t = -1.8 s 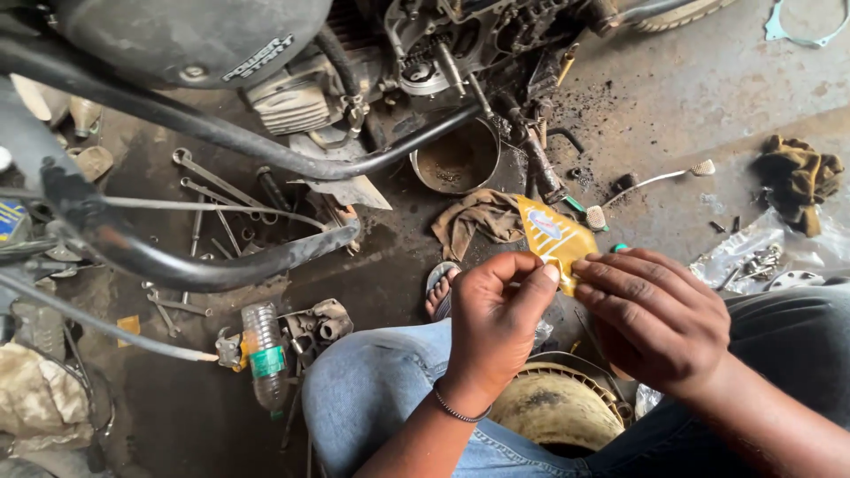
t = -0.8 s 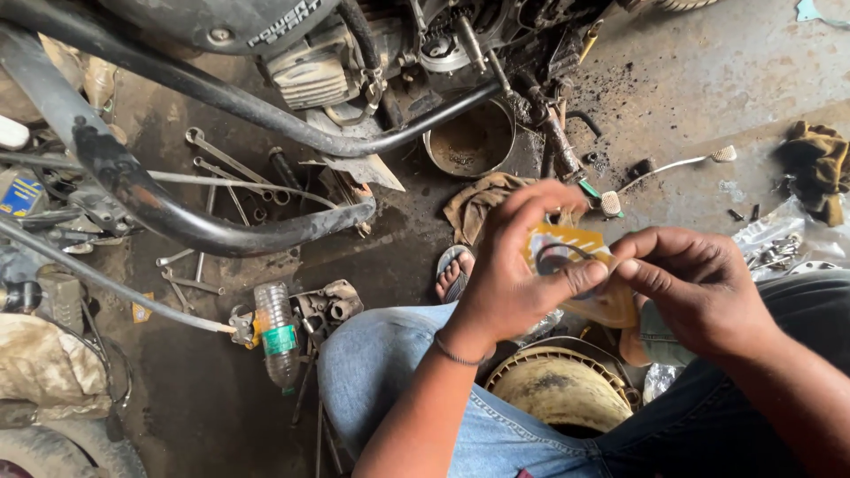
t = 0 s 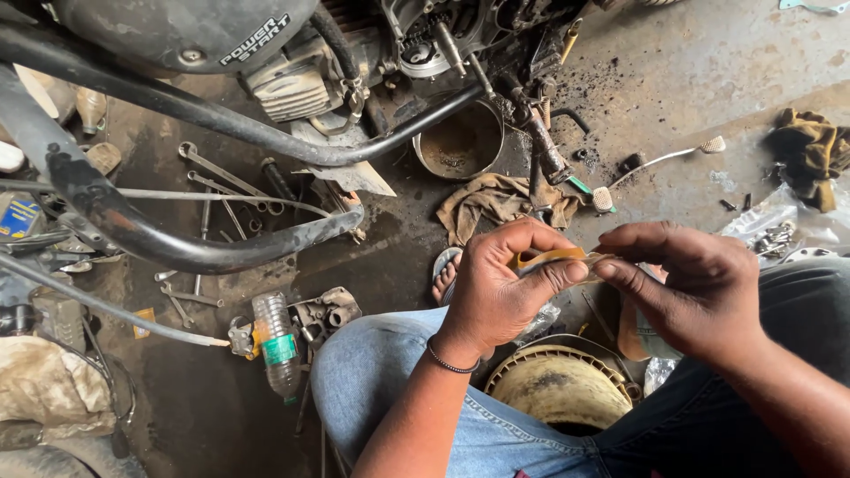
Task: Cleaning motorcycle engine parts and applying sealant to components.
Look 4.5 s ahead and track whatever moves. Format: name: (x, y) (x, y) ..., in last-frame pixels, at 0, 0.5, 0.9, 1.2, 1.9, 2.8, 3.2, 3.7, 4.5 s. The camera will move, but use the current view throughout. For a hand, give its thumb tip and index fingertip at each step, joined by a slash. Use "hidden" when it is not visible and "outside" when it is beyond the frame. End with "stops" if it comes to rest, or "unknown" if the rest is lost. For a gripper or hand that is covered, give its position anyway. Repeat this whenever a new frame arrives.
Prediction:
yellow packet of rubber seals: (552, 259) (552, 274) (554, 284) (549, 243) (565, 226) (541, 221) (555, 214) (552, 222) (570, 212)
left hand: (585, 271)/(574, 257) (582, 289)/(573, 275) (579, 304)/(573, 287) (586, 274)/(550, 221) (570, 261)/(563, 266) (568, 266)/(557, 272) (552, 252)/(542, 261) (566, 256)/(554, 272) (542, 225)/(547, 205)
right hand: (608, 265)/(608, 248) (615, 284)/(599, 282) (606, 302)/(589, 287) (600, 283)/(588, 277) (590, 270)/(589, 258) (587, 269)/(586, 257) (591, 248)/(585, 249) (586, 257)/(584, 252) (637, 224)/(636, 231)

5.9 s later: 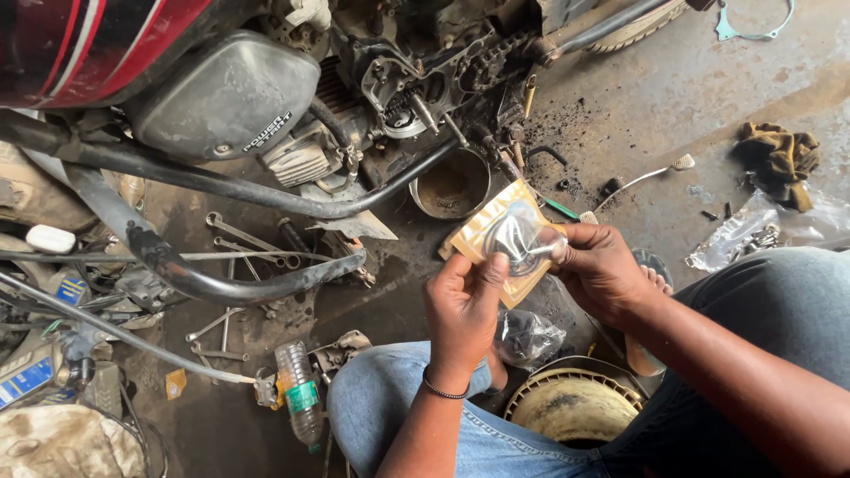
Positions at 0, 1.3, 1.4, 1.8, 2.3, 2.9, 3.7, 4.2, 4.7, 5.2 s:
yellow packet of rubber seals: (507, 240) (503, 243) (502, 245) (494, 252) (485, 260) (479, 257) (492, 240) (498, 239) (499, 238) (487, 240)
left hand: (500, 256)/(502, 252) (509, 266)/(516, 262) (508, 267)/(516, 264) (505, 257)/(513, 252) (499, 258)/(506, 256) (494, 255)/(504, 252) (512, 274)/(506, 268) (518, 270)/(512, 263) (521, 270)/(515, 268) (474, 240)/(487, 223)
right hand: (554, 248)/(541, 237) (547, 261)/(537, 245) (547, 259)/(536, 245) (542, 265)/(527, 252) (533, 268)/(512, 261) (527, 280)/(514, 261) (545, 253)/(539, 236) (545, 230)/(533, 233) (543, 231)/(534, 235) (555, 227)/(529, 230)

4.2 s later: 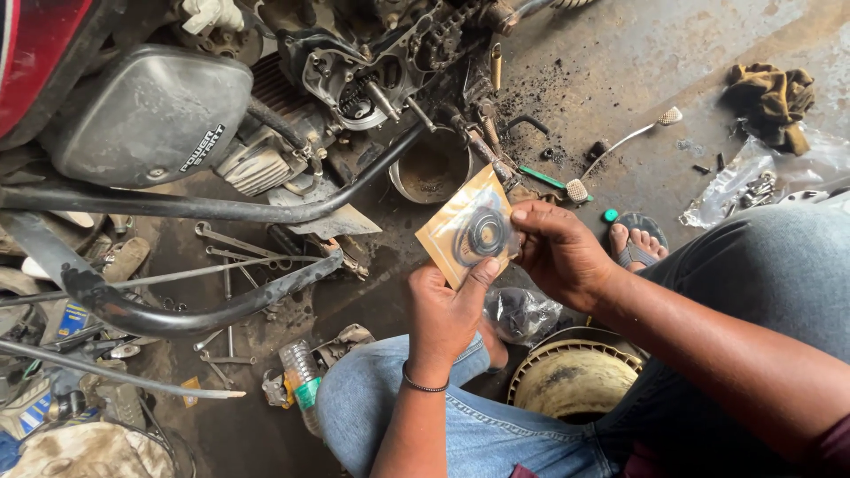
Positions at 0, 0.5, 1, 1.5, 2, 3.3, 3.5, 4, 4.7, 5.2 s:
yellow packet of rubber seals: (471, 228) (472, 227) (459, 231) (461, 225) (467, 226) (473, 226) (466, 219) (495, 192) (655, 165) (632, 177)
left hand: (493, 260)/(488, 252) (496, 260)/(492, 257) (445, 234)/(458, 212) (458, 235)/(458, 216) (483, 246)/(469, 219) (492, 244)/(471, 218) (486, 239)/(468, 213) (501, 206)/(504, 190) (542, 229)/(541, 222) (535, 199)/(571, 187)
right hand: (521, 212)/(509, 217) (519, 213)/(511, 218) (529, 210)/(502, 216) (523, 236)/(517, 223) (523, 238)/(520, 226) (517, 245)/(519, 243) (546, 229)/(543, 226) (607, 184)/(588, 182) (665, 171)/(665, 169) (664, 183)/(650, 177)

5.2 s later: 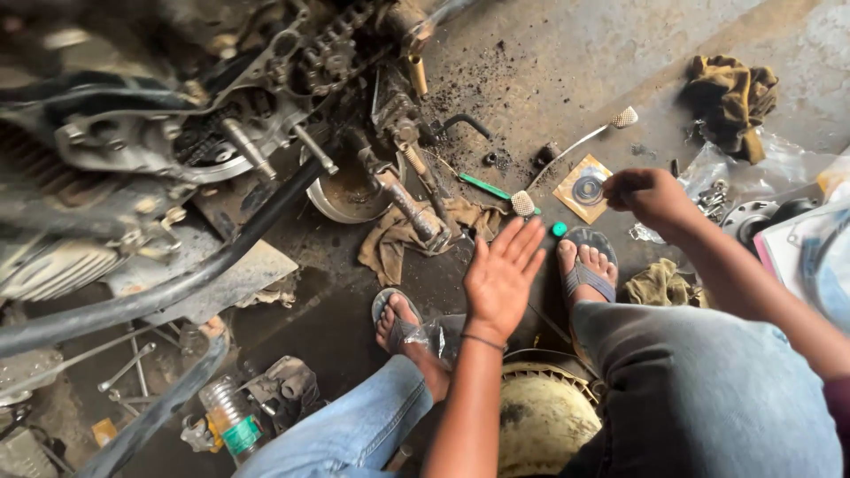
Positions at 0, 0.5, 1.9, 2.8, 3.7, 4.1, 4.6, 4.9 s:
red and white sealant box: hidden hidden hidden hidden (742, 397) (760, 411) outside hidden
left hand: (477, 239)/(520, 219) (488, 259)/(509, 243) (316, 328)/(361, 322) (218, 233)/(220, 289) (232, 227)/(239, 285) (260, 246)/(260, 301) (247, 260)/(262, 322) (90, 384)/(250, 359)
right hand: (625, 198)/(610, 190) (601, 198)/(592, 194) outside/(362, 427) outside (731, 402)/(714, 392) (715, 422)/(739, 407) (827, 461)/outside (285, 385)/(358, 300)

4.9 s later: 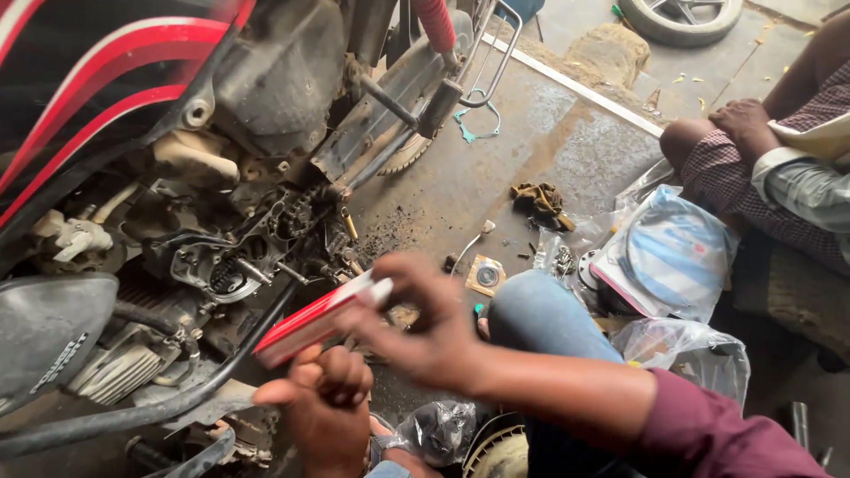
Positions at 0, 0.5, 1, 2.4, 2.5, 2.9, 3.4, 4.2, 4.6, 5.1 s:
red and white sealant box: (316, 319) (246, 363) (256, 391) (270, 401) (308, 394) (369, 430) stops
red sealant tube: hidden hidden hidden (369, 289) (376, 281) (367, 298) (347, 355) (371, 391) stops
small white tube cap: hidden hidden hidden (343, 316) (354, 312) (352, 327) (337, 334) (373, 364) (372, 357) (372, 348)
left hand: (259, 385)/(331, 368) (237, 369)/(283, 362) (284, 368)/(296, 359) (302, 365)/(315, 375) (345, 361)/(347, 377) (371, 356)/(351, 351) (357, 361)/(359, 372) (395, 397)/(381, 402) stops
right hand: (360, 321)/(379, 267) (319, 389)/(310, 361) (345, 324)/(337, 331) (386, 274)/(388, 270) (390, 263)/(392, 257) (381, 277)/(374, 263) (370, 327)/(368, 326) (376, 372)/(367, 360) (385, 368)/(373, 367) (386, 365)/(377, 359)

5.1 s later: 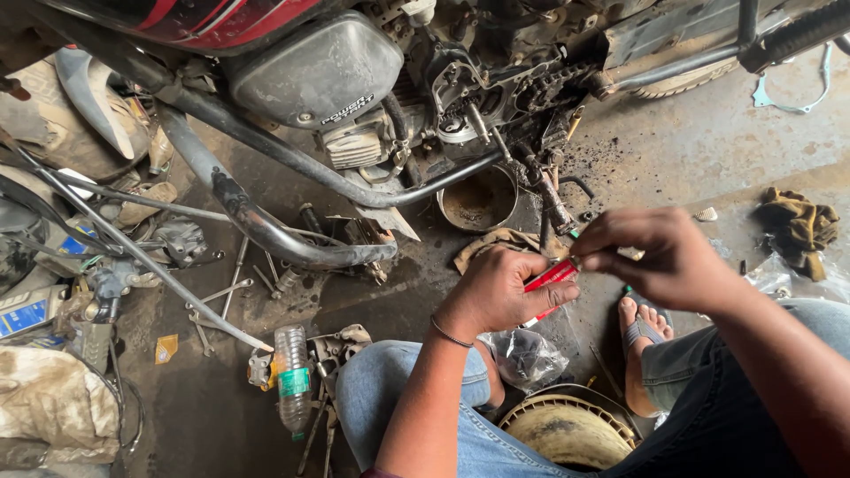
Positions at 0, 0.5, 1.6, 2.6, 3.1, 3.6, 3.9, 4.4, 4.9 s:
red sealant tube: (551, 276) (542, 267) (541, 268) (530, 248) (528, 247) (522, 246) (510, 245) (514, 247) (502, 245)
small white tube cap: (590, 243) (594, 235) hidden (590, 240) (588, 244) (583, 241) (579, 240) (579, 242) (558, 254)
left hand: (577, 294)/(552, 289) (574, 287)/(533, 281) (555, 273)/(528, 279) (557, 259)/(540, 259) (556, 257)/(528, 268) (553, 249)/(512, 267) (539, 244)/(507, 262) (543, 249)/(504, 267) (519, 243)/(497, 252)
right hand: (586, 267)/(580, 256) (598, 249)/(592, 234) (576, 257)/(575, 250) (604, 244)/(582, 235) (601, 249)/(579, 241) (582, 260)/(569, 253) (594, 241)/(573, 239) (597, 242)/(571, 239) (571, 252)/(551, 248)

